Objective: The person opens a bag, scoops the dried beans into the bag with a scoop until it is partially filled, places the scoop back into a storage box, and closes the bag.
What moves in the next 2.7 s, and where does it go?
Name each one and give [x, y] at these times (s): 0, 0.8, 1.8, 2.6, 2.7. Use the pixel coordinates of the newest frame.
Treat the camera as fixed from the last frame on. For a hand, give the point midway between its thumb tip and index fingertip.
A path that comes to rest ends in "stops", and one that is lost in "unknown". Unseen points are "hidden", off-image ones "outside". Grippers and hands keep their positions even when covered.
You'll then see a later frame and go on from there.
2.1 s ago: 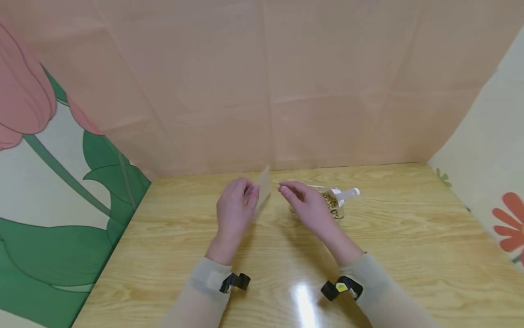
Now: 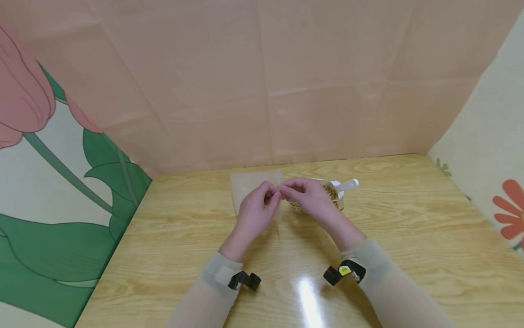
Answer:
clear plastic zip bag: [252, 185] [252, 185] [269, 201] [258, 197] [257, 197]
left hand: [288, 195] [284, 196] [278, 195] [251, 189] [250, 189]

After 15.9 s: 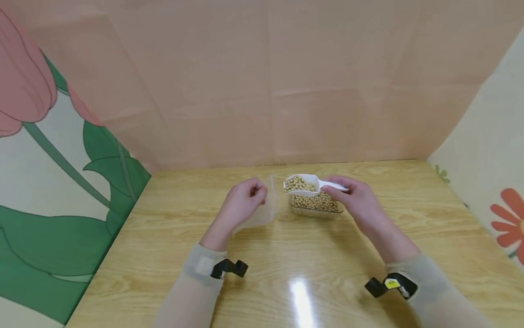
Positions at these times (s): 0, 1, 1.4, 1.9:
white plastic scoop: [312, 185] [295, 189] [292, 189] [289, 188]
right hand: [332, 184] [315, 187] [312, 187] [306, 187]

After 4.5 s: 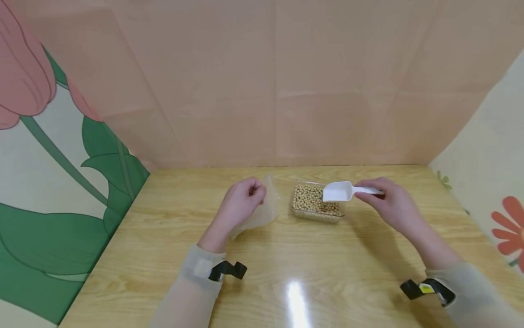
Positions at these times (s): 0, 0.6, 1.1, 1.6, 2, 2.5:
white plastic scoop: [347, 190] [352, 190] [348, 191] [338, 195] [336, 198] [332, 199]
right hand: [365, 192] [369, 189] [362, 188] [353, 194] [351, 197] [346, 200]

